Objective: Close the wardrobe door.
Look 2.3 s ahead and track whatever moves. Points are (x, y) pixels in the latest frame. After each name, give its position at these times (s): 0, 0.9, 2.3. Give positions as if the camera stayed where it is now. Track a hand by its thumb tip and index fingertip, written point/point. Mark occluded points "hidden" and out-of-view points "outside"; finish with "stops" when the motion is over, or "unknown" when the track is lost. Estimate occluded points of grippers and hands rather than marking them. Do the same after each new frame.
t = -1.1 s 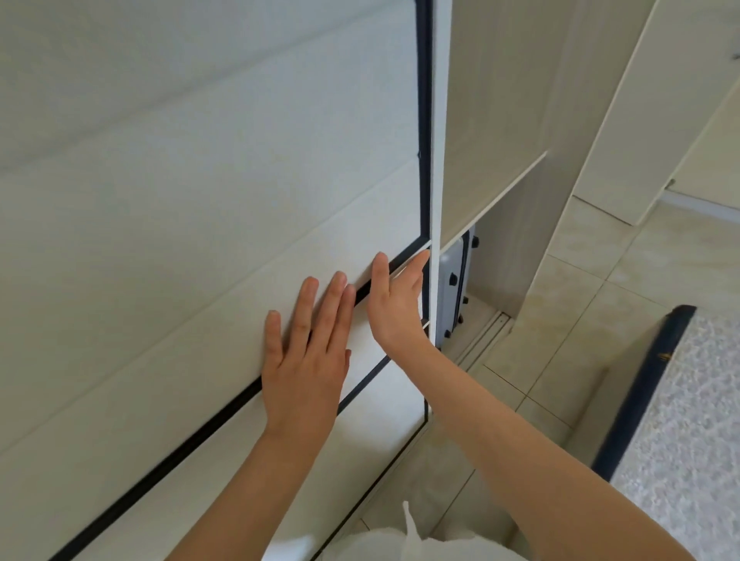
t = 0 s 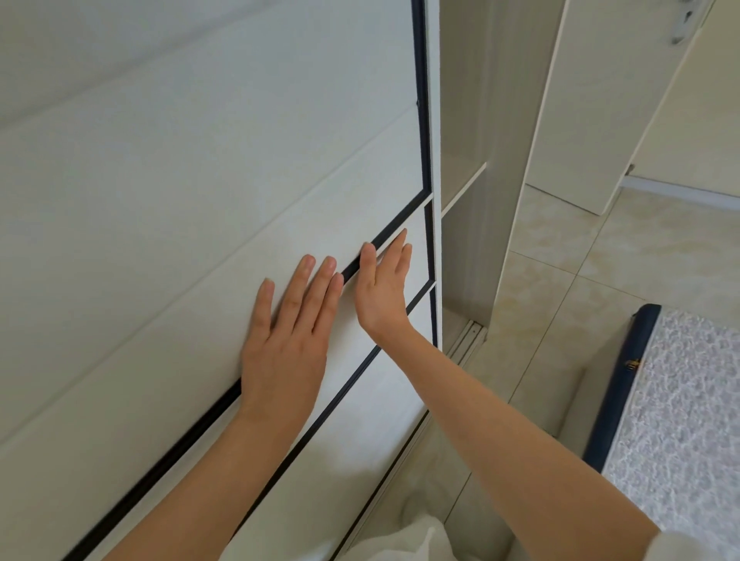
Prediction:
white sliding wardrobe door with black trim: (237, 260) (377, 149) (403, 123)
left hand: (313, 325)/(333, 264) (448, 185)/(457, 132) (485, 164)/(484, 115)
right hand: (368, 247)/(397, 229) (471, 141)/(483, 138) (506, 106)/(514, 109)

